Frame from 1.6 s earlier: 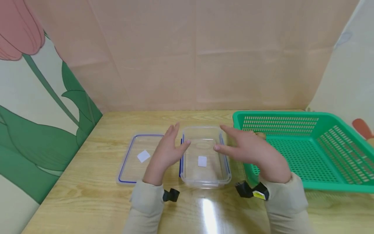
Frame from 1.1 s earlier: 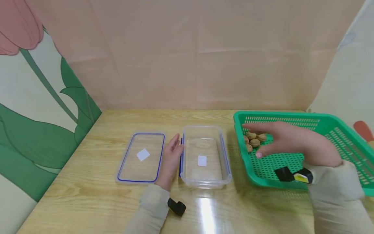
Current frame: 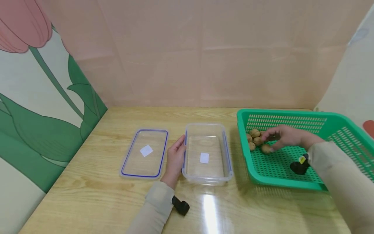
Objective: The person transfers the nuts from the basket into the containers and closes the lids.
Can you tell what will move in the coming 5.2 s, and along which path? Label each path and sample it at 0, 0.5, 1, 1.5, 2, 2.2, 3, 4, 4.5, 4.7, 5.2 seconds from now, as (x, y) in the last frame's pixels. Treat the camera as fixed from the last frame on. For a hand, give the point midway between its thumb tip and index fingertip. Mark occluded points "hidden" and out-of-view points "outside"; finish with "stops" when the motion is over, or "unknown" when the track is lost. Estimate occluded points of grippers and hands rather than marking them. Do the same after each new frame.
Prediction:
brown walnut: (266, 149) (267, 148) (266, 150) (268, 148) (270, 143) (270, 140) (262, 130) (236, 124) (218, 129) (211, 134) (203, 144)
right hand: (273, 146) (274, 149) (274, 151) (275, 149) (278, 144) (277, 141) (269, 130) (244, 125) (226, 130) (219, 133) (211, 144)

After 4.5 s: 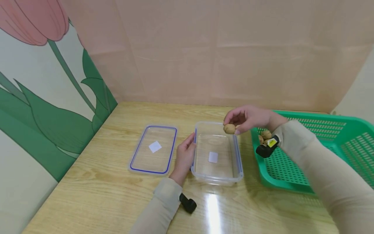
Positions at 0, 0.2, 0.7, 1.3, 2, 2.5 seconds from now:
brown walnut: (230, 129) (222, 133) (213, 143) (208, 153) (204, 156) (204, 155)
right hand: (238, 130) (230, 133) (221, 143) (217, 153) (213, 156) (212, 155)

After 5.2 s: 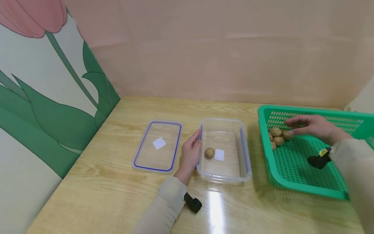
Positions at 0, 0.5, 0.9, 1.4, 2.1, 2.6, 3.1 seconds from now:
brown walnut: (287, 135) (287, 135) (287, 135) (287, 136) (287, 136) (290, 126) (283, 116)
right hand: (295, 128) (293, 131) (293, 132) (293, 134) (292, 137) (297, 126) (291, 117)

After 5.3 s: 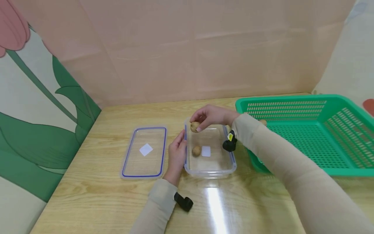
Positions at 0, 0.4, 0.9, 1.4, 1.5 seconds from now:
brown walnut: (195, 127) (193, 132) (193, 138) stops
right hand: (201, 127) (199, 133) (199, 138) (200, 127) (201, 124)

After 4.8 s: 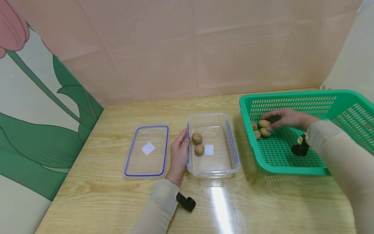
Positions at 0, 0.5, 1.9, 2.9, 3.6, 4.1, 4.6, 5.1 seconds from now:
brown walnut: (264, 124) (263, 125) (260, 109) (249, 104) (235, 109) (224, 115) (212, 121) (203, 132)
right hand: (270, 124) (268, 124) (266, 108) (256, 102) (242, 106) (230, 113) (218, 120) (208, 130)

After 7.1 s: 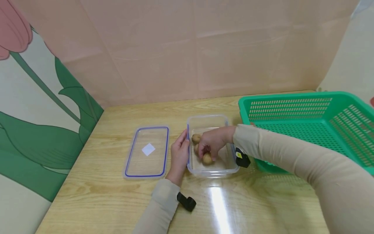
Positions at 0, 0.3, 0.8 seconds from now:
right hand: (215, 160) (211, 155) (209, 136)

